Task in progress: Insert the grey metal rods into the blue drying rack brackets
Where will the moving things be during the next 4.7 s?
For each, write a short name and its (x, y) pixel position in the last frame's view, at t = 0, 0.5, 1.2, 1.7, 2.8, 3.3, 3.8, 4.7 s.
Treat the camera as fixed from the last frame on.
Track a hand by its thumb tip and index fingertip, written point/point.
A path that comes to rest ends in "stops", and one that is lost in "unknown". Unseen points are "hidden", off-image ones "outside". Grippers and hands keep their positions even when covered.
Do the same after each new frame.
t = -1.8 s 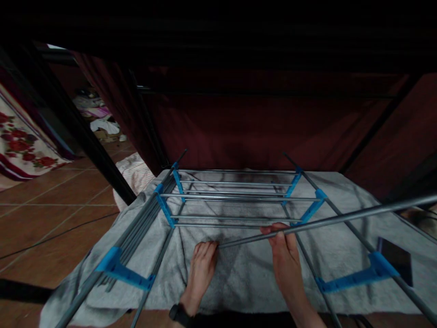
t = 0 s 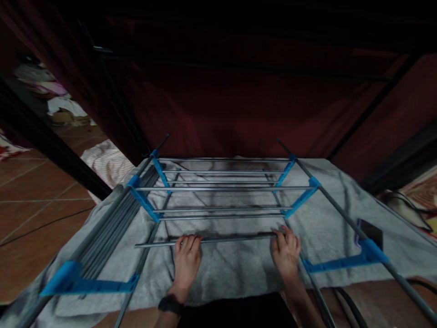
grey metal rod: (217, 240) (221, 239) (225, 238) (223, 241) (229, 241) stops
right hand: (276, 240)/(274, 232) (285, 235)/(287, 229) (290, 233)/(291, 239) (276, 240)/(277, 236) stops

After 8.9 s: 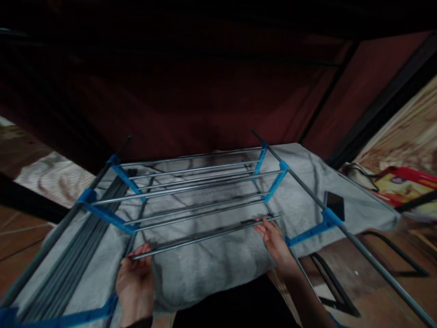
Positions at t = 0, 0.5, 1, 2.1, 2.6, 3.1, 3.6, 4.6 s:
grey metal rod: (217, 233) (215, 235) (202, 240) (210, 237) (213, 238) (209, 240) (210, 240) (206, 242)
right hand: (264, 220)/(265, 221) (268, 215)/(271, 217) (262, 218)/(262, 220) (253, 225)/(256, 225) (255, 224)/(254, 223) (253, 228)/(254, 228) (253, 226)/(252, 225) (254, 225)/(255, 226)

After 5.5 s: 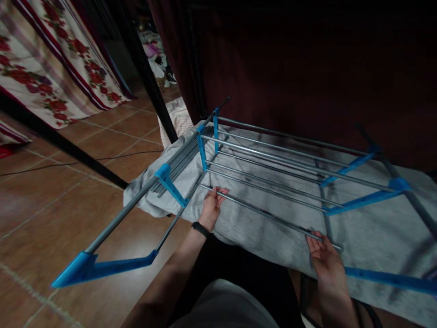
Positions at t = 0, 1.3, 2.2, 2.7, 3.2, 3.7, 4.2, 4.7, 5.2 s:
grey metal rod: (259, 210) (260, 207) (260, 210) (257, 208) (251, 207) (253, 203) stops
left hand: (217, 187)/(218, 189) (211, 194)/(216, 185) (222, 199)/(227, 197) (222, 199)/(227, 196) (228, 202)/(229, 199) (229, 200)/(230, 195) (225, 200)/(229, 197) (230, 198)/(235, 195) (231, 199)/(238, 196)
right hand: (321, 237)/(323, 238) (326, 234)/(324, 234) (321, 234)/(322, 232) (315, 228)/(317, 228) (314, 224)/(315, 225) (310, 222)/(312, 222) (304, 221)/(304, 219) (297, 219)/(299, 217) (297, 221)/(299, 218)

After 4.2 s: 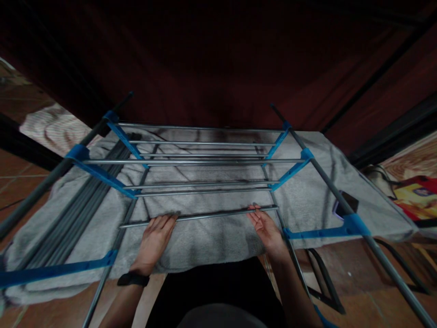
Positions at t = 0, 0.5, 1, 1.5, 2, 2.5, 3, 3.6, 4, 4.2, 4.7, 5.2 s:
grey metal rod: (206, 215) (208, 214) (209, 213) (211, 213) (213, 212) (213, 211) (212, 212) (212, 210) (212, 210) stops
left hand: (173, 226)/(179, 218) (179, 221)/(185, 214) (180, 221)/(189, 212) (183, 221)/(190, 212) (188, 219)/(189, 212) (189, 219)/(190, 212) (189, 220)/(188, 213) (189, 220)/(190, 212) (189, 220)/(189, 215) (189, 219)/(189, 215) (191, 219)/(189, 217) (192, 221)/(190, 219)

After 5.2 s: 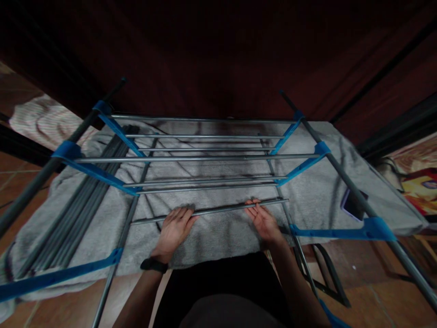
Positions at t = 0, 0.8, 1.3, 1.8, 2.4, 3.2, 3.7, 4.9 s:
grey metal rod: (218, 210) (214, 211) (211, 214) (214, 213) (214, 212) (217, 210) (234, 209) (216, 213)
left hand: (196, 218)/(194, 215) (198, 219)/(192, 218) (198, 220)/(194, 219) (196, 219)/(195, 216) (196, 219)/(195, 214) (192, 218)/(192, 213) (167, 220)/(172, 214) (139, 223)/(131, 217)
right hand: (257, 205)/(257, 203) (237, 215)/(234, 219) (234, 217)/(232, 210) (235, 216)/(232, 211) (236, 216)/(232, 210) (238, 215)/(235, 208) (255, 212)/(252, 206) unknown

